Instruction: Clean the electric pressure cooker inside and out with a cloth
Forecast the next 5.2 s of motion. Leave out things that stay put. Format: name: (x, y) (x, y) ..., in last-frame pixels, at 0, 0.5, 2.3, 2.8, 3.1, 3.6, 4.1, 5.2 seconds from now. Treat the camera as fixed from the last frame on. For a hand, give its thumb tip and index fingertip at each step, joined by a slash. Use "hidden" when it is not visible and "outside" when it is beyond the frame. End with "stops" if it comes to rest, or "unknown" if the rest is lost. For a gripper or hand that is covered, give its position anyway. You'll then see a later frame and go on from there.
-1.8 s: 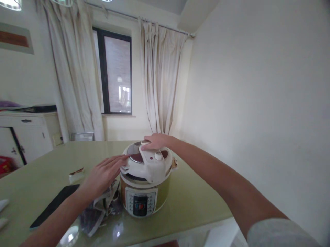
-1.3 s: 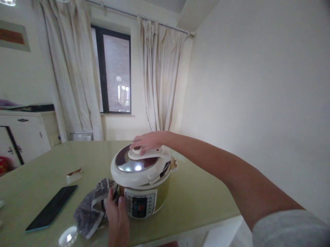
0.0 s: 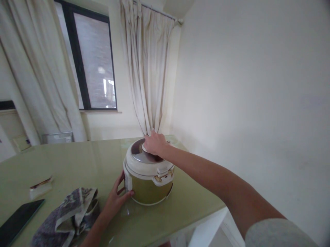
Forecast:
green and white electric pressure cooker: (148, 185) (149, 185) (146, 186) (147, 184) (147, 184) (159, 163) (165, 152) (165, 152)
white and maroon pressure cooker lid: (148, 157) (150, 156) (150, 156) (150, 155) (151, 154) (161, 141) (166, 135) (166, 135)
left hand: (132, 187)/(123, 170) (133, 184)/(124, 171) (131, 184)/(123, 174) (133, 185)/(124, 174) (140, 194)/(123, 175) (160, 171)/(141, 162) (156, 174)/(147, 160) (103, 189)/(106, 186)
right hand: (144, 141)/(147, 140) (143, 144)/(147, 141) (146, 140)/(151, 142) (161, 148)/(160, 139) (149, 200)/(171, 181) (169, 172)/(177, 160) (171, 177)/(170, 165) (173, 175)/(170, 169)

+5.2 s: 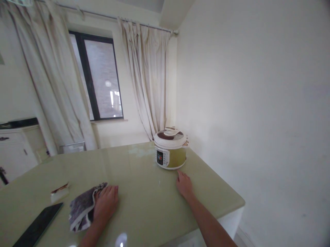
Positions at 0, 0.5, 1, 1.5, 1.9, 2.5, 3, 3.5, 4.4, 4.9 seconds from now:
green and white electric pressure cooker: (171, 155) (171, 155) (171, 155) (171, 155) (171, 155) (171, 155) (171, 155) (171, 155) (171, 157) (167, 162)
left hand: (113, 194)/(116, 191) (115, 191)/(116, 192) (115, 193)/(116, 192) (115, 193)/(116, 193) (114, 193)/(116, 193) (116, 192)/(117, 194) (115, 195)/(119, 194) (121, 193)/(122, 187) (168, 160)/(153, 150) (165, 166)/(149, 156)
right hand: (180, 179)/(177, 172) (179, 179)/(177, 174) (179, 179)/(176, 176) (179, 180)/(176, 176) (179, 179)/(176, 175) (179, 179)/(176, 175) (178, 179)/(176, 174) (178, 180)/(176, 173) (191, 146)/(186, 144) unknown

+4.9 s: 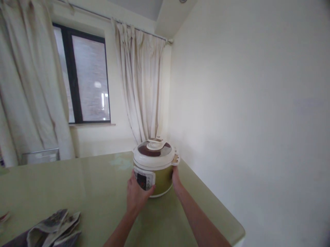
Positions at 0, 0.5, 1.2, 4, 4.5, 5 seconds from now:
green and white electric pressure cooker: (154, 177) (135, 207) (130, 209) hidden hidden hidden
white and maroon pressure cooker lid: (154, 152) (135, 169) (130, 169) hidden hidden hidden
purple-gray patterned cloth: (49, 232) (49, 232) (49, 232) (100, 236) (107, 221) (112, 215)
left hand: (152, 182)/(133, 169) (119, 217)/(102, 189) (120, 221)/(100, 197) (79, 208)/(86, 193) (71, 236)/(76, 209) (94, 230)/(91, 203)

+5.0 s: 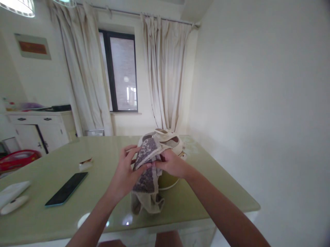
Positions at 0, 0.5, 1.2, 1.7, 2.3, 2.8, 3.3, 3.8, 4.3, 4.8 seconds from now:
purple-gray patterned cloth: (147, 172) (135, 185) (144, 174) (135, 186) (137, 186) (136, 189) (131, 180) (122, 186) (132, 171) (132, 167)
left hand: (148, 162)/(144, 150) (119, 148)/(119, 150) (119, 147)/(118, 151) (138, 147)/(137, 148) (134, 147)/(138, 149) (137, 145)/(143, 145) (115, 133)/(122, 134) (86, 125)/(97, 128) (89, 135)/(91, 138) (103, 134)/(101, 132)
right hand: (151, 165)/(144, 155) (166, 155)/(155, 145) (162, 149)/(159, 149) (135, 161)/(136, 148) (146, 147)/(145, 151) (132, 151)/(140, 160) (143, 167)/(142, 163) (149, 176)/(160, 174) (165, 142)/(167, 144) (146, 128)/(149, 120)

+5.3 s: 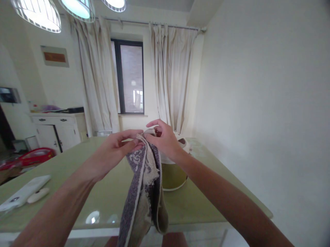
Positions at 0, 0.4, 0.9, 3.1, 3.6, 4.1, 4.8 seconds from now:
purple-gray patterned cloth: (144, 184) (153, 169) (125, 180) (168, 148) (159, 138) (148, 141) (177, 147)
left hand: (145, 140)/(145, 136) (148, 142)/(141, 142) (127, 127)/(123, 125) (145, 136)/(140, 138) unknown
right hand: (143, 135)/(146, 128) (142, 134)/(151, 126) (127, 236)/(143, 182) (191, 136)/(194, 134) (187, 124)/(188, 124) (144, 116)/(151, 114) (184, 135)/(184, 128)

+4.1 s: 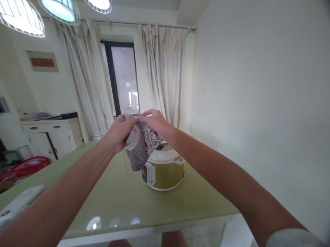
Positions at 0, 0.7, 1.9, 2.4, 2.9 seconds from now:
purple-gray patterned cloth: (141, 142) (172, 146) (175, 135) (163, 146) (145, 142)
left hand: (143, 118)/(136, 116) (164, 155)/(168, 144) (142, 167)/(141, 158) (142, 168)/(142, 160) (140, 165)/(142, 158)
right hand: (135, 118)/(143, 115) (178, 134)/(178, 127) (169, 133)/(166, 129) (158, 160)/(153, 145) (132, 149)/(136, 146)

